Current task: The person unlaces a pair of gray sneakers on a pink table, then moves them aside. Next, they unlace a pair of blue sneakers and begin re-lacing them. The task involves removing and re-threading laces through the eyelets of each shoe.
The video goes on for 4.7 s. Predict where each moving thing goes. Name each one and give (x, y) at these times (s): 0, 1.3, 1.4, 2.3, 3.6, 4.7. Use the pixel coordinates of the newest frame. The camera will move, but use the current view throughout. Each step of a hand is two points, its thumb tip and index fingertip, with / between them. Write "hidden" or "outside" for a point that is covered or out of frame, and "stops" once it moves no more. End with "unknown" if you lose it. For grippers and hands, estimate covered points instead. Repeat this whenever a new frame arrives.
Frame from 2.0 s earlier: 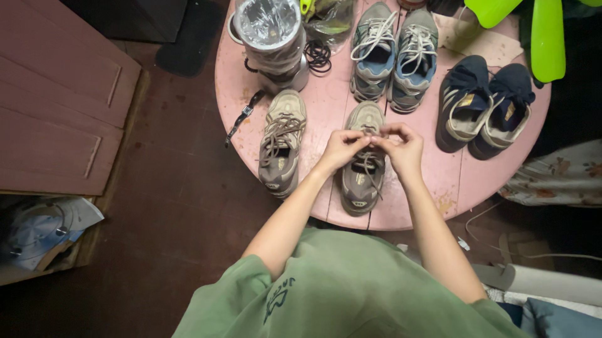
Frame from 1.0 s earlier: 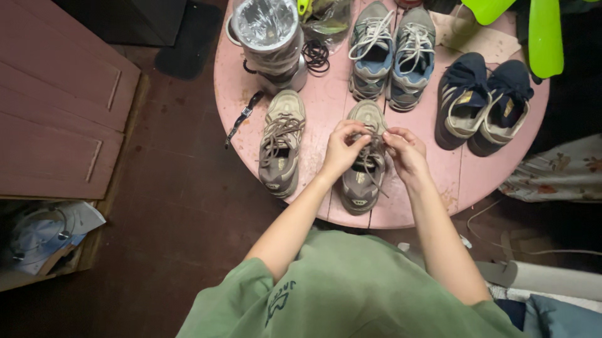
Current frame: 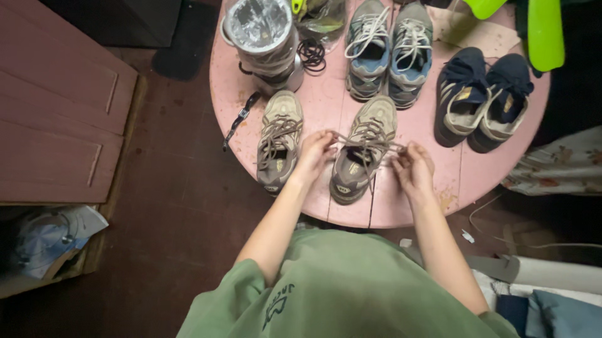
gray-beige sneaker with brown laces: (363, 151) (362, 157) (362, 157) (362, 157) (408, 147) (519, 73)
gray-beige sneaker with brown laces: (279, 143) (279, 143) (279, 143) (279, 143) (357, 132) (470, 64)
navy sneaker with white stripes: (459, 97) (459, 97) (459, 97) (459, 97) (456, 139) (373, 128)
navy sneaker with white stripes: (500, 103) (500, 103) (500, 103) (500, 103) (499, 138) (422, 173)
left hand: (331, 133)/(335, 134) (310, 127)/(309, 106) (275, 118)/(283, 98) (279, 123)/(289, 107) (374, 165)/(357, 155) (516, 73)/(507, 72)
right hand: (411, 145)/(410, 145) (446, 143)/(419, 119) (451, 139)/(423, 112) (444, 139)/(420, 118) (440, 184)/(467, 173) (373, 227)/(385, 214)

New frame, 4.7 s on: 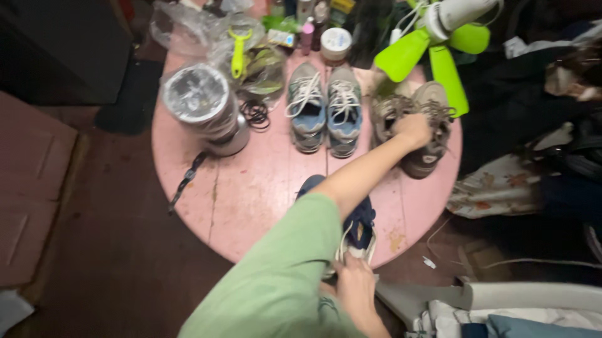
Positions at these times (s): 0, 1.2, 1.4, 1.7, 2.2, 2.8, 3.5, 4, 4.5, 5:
gray-beige sneaker with brown laces: (428, 130) (391, 158) stops
gray-beige sneaker with brown laces: (390, 122) (370, 146) stops
navy sneaker with white stripes: (311, 188) (287, 215) (288, 219) (288, 223) (284, 220) (287, 220) (291, 218) (293, 218) (293, 218) (286, 220)
navy sneaker with white stripes: (357, 228) (316, 216) (309, 224) stops
left hand: (426, 129)/(420, 127) (273, 235)/(273, 205) (281, 224)/(274, 205) (276, 217)/(279, 206) (277, 215)/(279, 205) (270, 210)/(272, 208) (276, 214)/(278, 202) (255, 201)/(255, 200) (198, 202)/(196, 201) (284, 226)/(279, 216)
right hand: (323, 284)/(334, 269) (300, 252)/(301, 239) (304, 232)/(305, 225) (287, 222)/(285, 208) (286, 221)/(291, 209) (291, 219)/(298, 209) (304, 216)/(314, 200) (333, 200)/(334, 197) (392, 191)/(394, 193) (295, 225)/(295, 213)

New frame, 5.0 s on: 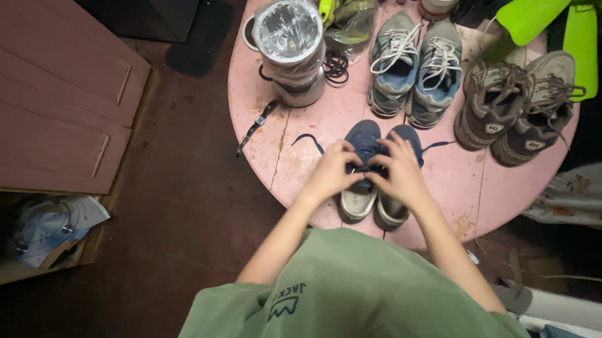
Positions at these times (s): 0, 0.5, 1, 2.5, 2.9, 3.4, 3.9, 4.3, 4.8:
navy sneaker with white stripes: (399, 177) (400, 176) (417, 182) stops
left hand: (361, 176)/(358, 164) (357, 174)/(358, 166) (362, 171)/(361, 164) (282, 123)/(284, 135) (204, 109)/(217, 120) (356, 166)/(355, 166) (361, 190)/(344, 172) (373, 192)/(381, 181) (357, 182)/(343, 172)
right hand: (371, 177)/(373, 165) (374, 186)/(378, 160) (375, 176)/(376, 167) (458, 137)/(455, 125) (540, 124)/(539, 117) (367, 163)/(365, 155) (366, 163)/(363, 159) (361, 165)/(363, 156) (361, 163)/(357, 157)

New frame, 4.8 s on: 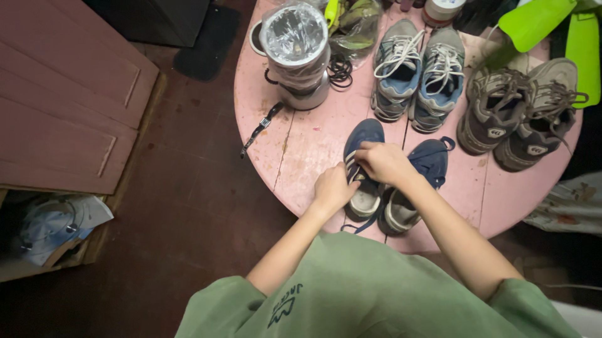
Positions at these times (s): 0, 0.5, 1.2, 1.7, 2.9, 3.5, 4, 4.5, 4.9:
left hand: (357, 184)/(344, 174) (342, 182)/(342, 165) (346, 183)/(344, 171) (350, 185)/(345, 172) (346, 162)/(348, 157) (310, 128)/(311, 125) (353, 165)/(351, 156) (371, 170)/(370, 160) (360, 193)/(347, 177)
right hand: (362, 165)/(358, 159) (378, 154)/(374, 140) (382, 139)/(380, 130) (359, 161)/(355, 157) (372, 172)/(375, 158) (377, 171)/(376, 162) (387, 174)/(389, 171) (388, 176)/(387, 167) (383, 170)/(386, 169)

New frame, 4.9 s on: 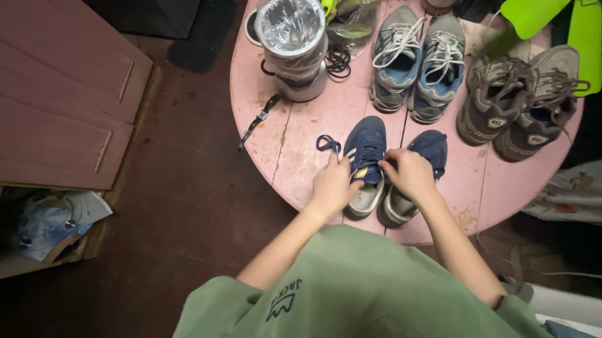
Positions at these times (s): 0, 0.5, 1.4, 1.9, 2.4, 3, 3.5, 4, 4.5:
left hand: (359, 187)/(345, 171) (347, 194)/(341, 175) (342, 147)/(344, 147) (356, 189)/(340, 181) (349, 187)/(344, 181) (348, 184)/(343, 180) stops
right hand: (382, 163)/(385, 162) (386, 160)/(389, 154) (414, 138)/(410, 123) (386, 167)/(386, 163) (392, 157)/(394, 151) (400, 150)/(404, 149) (395, 151)/(397, 154) (387, 161)/(404, 140) (439, 143)/(441, 140)

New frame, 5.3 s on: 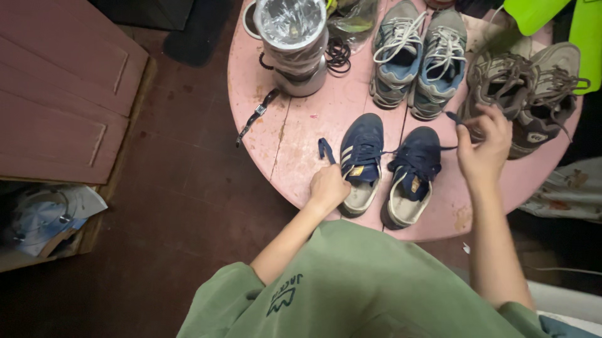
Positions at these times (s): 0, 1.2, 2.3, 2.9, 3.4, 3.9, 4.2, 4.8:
left hand: (343, 181)/(338, 176) (352, 160)/(356, 155) (297, 127)/(297, 132) (348, 176)/(349, 164) (343, 177)/(344, 167) (340, 175)/(344, 167) (342, 176)/(344, 169) (347, 174)/(341, 163)
right hand: (456, 129)/(460, 129) (401, 167)/(397, 169) (394, 152)/(391, 141) (366, 157)/(363, 155) (375, 148)/(377, 145) (363, 156)/(357, 152) (387, 132)/(387, 126) (364, 159)/(363, 151)

